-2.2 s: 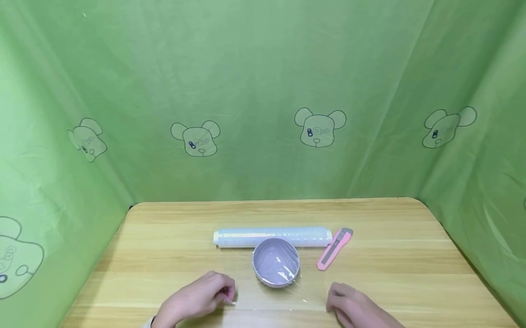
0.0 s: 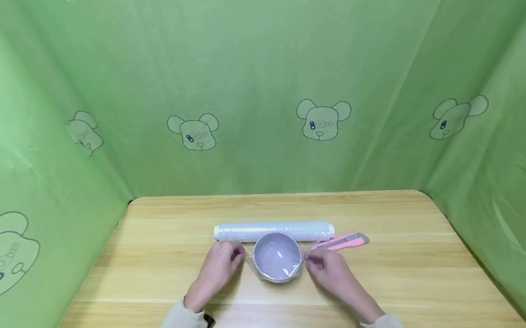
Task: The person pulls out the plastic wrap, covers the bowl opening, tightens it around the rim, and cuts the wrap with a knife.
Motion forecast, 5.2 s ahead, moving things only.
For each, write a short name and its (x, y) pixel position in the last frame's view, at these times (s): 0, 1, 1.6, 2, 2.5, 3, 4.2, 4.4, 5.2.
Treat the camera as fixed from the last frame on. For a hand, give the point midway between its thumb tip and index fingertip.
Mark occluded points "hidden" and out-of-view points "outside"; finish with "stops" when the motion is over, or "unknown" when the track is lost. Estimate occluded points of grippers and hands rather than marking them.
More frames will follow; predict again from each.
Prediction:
purple bowl: (277, 257) (277, 257) (277, 257) (277, 257) (277, 258) (277, 258) (260, 241) (261, 241) (268, 239)
roll of plastic wrap: (274, 230) (274, 230) (274, 230) (274, 230) (274, 230) (275, 230) (281, 227) (286, 232) (300, 243)
left hand: (257, 254) (263, 251) (267, 253) (267, 251) (269, 257) (274, 263) (255, 236) (255, 232) (265, 223)
right hand: (318, 259) (308, 255) (310, 256) (316, 254) (314, 225) (304, 222) (307, 229) (308, 234) (313, 243)

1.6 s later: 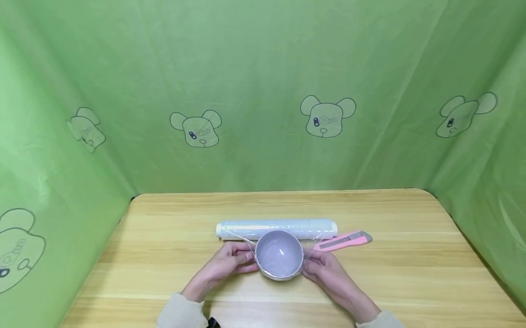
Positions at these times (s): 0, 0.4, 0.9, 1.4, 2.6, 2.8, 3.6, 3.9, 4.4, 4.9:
purple bowl: (279, 255) (279, 256) (280, 256) (280, 256) (263, 239) (263, 239) (271, 237) stops
roll of plastic wrap: (276, 227) (276, 227) (276, 227) (278, 228) (283, 225) (289, 230) (302, 241) stops
left hand: (270, 251) (270, 249) (272, 255) (276, 261) (258, 234) (257, 230) (267, 221) (272, 226) (275, 239) (276, 240)
right hand: (312, 255) (319, 253) (317, 223) (307, 221) (310, 227) (311, 232) (316, 241) (319, 232) (315, 228) (315, 228)

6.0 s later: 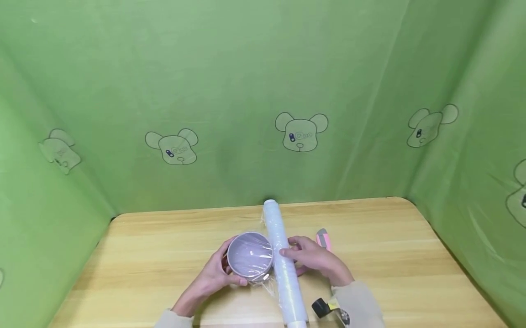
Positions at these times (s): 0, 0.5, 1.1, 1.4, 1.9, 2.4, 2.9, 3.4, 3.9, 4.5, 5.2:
roll of plastic wrap: (282, 259) (283, 258) (291, 255) (292, 254) (294, 252) (295, 251) (296, 254) (296, 257) stops
right hand: (296, 247) (296, 247) (302, 240) (303, 238) (303, 234) (303, 234) (304, 238) (304, 242) stops

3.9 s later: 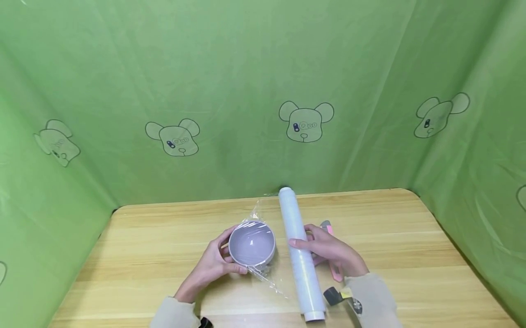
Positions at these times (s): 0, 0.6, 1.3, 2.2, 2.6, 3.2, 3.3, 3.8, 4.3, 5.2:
pink utility knife: (332, 251) (332, 251) (332, 251) (332, 251) (332, 251) (332, 251) (331, 251) (333, 248) (330, 225) (326, 225)
right hand: (308, 234) (306, 235) (306, 236) (306, 237) (312, 229) (341, 226) (341, 228) (340, 231) (348, 204) (345, 219)

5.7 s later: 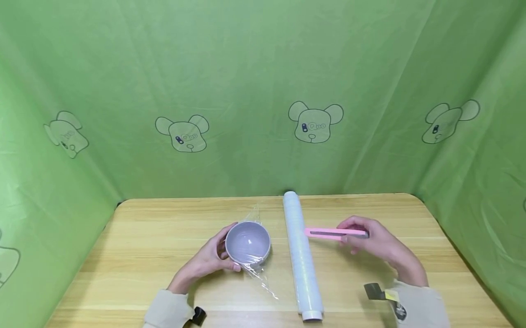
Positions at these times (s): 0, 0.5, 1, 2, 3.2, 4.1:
pink utility knife: (337, 234) (339, 230) (334, 218) (328, 224) (324, 207) (306, 214)
left hand: (252, 243) (252, 243) (252, 243) (252, 243) (252, 244) (248, 224)
right hand: (351, 234) (349, 236) (343, 225) (339, 230) (330, 211) (315, 214)

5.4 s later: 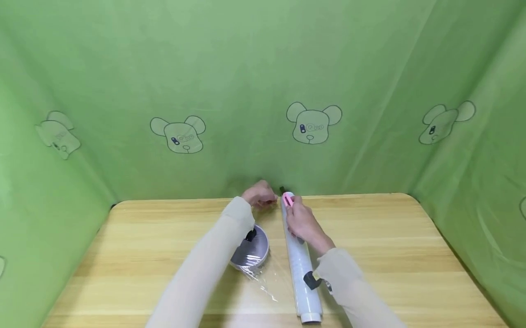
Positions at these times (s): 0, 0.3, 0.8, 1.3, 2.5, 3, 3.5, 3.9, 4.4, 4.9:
pink utility knife: (293, 209) (291, 207) (291, 207) (293, 208) (297, 213) (296, 215) (294, 219) (295, 223) (296, 229) (296, 235)
right hand: (301, 201) (299, 200) (298, 198) (300, 199) (302, 207) (302, 211) (301, 214) (301, 216) (302, 220) (302, 225)

